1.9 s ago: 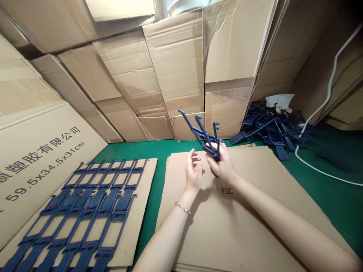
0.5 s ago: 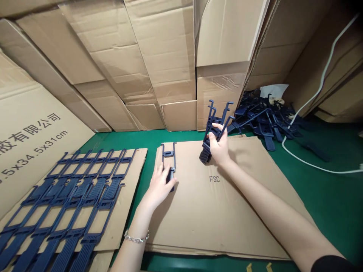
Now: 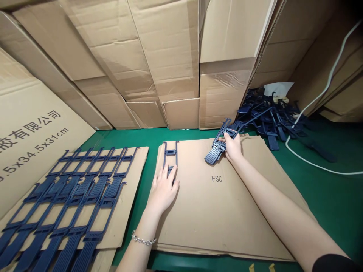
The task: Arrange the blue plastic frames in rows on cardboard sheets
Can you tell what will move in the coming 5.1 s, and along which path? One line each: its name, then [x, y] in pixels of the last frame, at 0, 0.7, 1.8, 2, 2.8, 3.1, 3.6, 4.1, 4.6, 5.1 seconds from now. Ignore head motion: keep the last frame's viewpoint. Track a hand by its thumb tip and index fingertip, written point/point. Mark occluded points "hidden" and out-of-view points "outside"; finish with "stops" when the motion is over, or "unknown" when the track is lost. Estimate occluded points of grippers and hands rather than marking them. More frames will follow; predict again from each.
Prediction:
blue plastic frame: hidden [212, 153] [178, 176] [158, 210] [167, 207] [166, 210] [162, 211] [163, 213] [165, 208] [164, 208]
blue plastic frame: [221, 143] [214, 146] [211, 151] stops
left hand: [175, 179]/[175, 166] [197, 172]/[197, 156] [177, 188]/[174, 181] [159, 221]/[155, 216] [168, 206]/[158, 193] [182, 191]/[177, 175] [173, 187]/[172, 173] [176, 188]/[175, 175] [172, 203]/[155, 179] [172, 199]/[164, 178]
right hand: [225, 132]/[229, 130] [214, 134]/[217, 134] [220, 133]/[212, 133] [216, 134]/[211, 134] [216, 138]/[212, 134] stops

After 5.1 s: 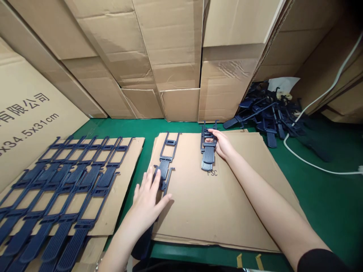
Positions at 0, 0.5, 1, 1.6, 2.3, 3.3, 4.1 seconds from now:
blue plastic frame: [208, 147] [208, 146] [208, 148] [208, 149] [206, 152] [212, 141] [191, 158]
blue plastic frame: hidden hidden hidden hidden hidden [213, 167] [235, 172]
left hand: [166, 191]/[158, 170] [174, 181]/[169, 166] [175, 180]/[169, 163] [165, 194]/[151, 175] [175, 197]/[160, 177] [229, 214]/[230, 191] [243, 231]/[247, 215]
right hand: [213, 132]/[210, 130] [213, 133]/[210, 130] [213, 133]/[210, 130] [213, 133]/[209, 130] [207, 134]/[203, 133] [211, 135]/[210, 125] [184, 166]/[179, 149]

